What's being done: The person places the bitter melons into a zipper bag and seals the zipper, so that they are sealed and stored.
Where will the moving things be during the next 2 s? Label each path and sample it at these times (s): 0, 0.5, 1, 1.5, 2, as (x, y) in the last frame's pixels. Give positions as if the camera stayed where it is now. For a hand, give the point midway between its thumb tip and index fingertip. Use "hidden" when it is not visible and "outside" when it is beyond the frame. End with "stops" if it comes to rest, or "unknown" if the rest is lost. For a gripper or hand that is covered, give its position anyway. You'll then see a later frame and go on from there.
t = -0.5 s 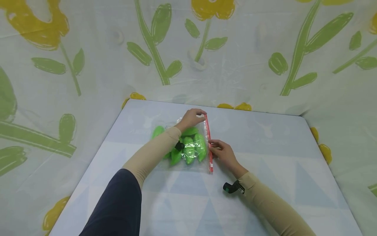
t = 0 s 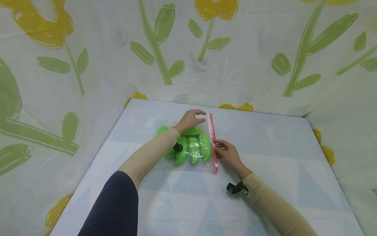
clear zipper bag of green bitter melons: (190, 144) (195, 144) (198, 144) (204, 144) (210, 142)
left hand: (205, 117) (202, 117) (196, 118) (189, 123) (185, 132)
right hand: (213, 146) (218, 145) (224, 146) (230, 146) (236, 145)

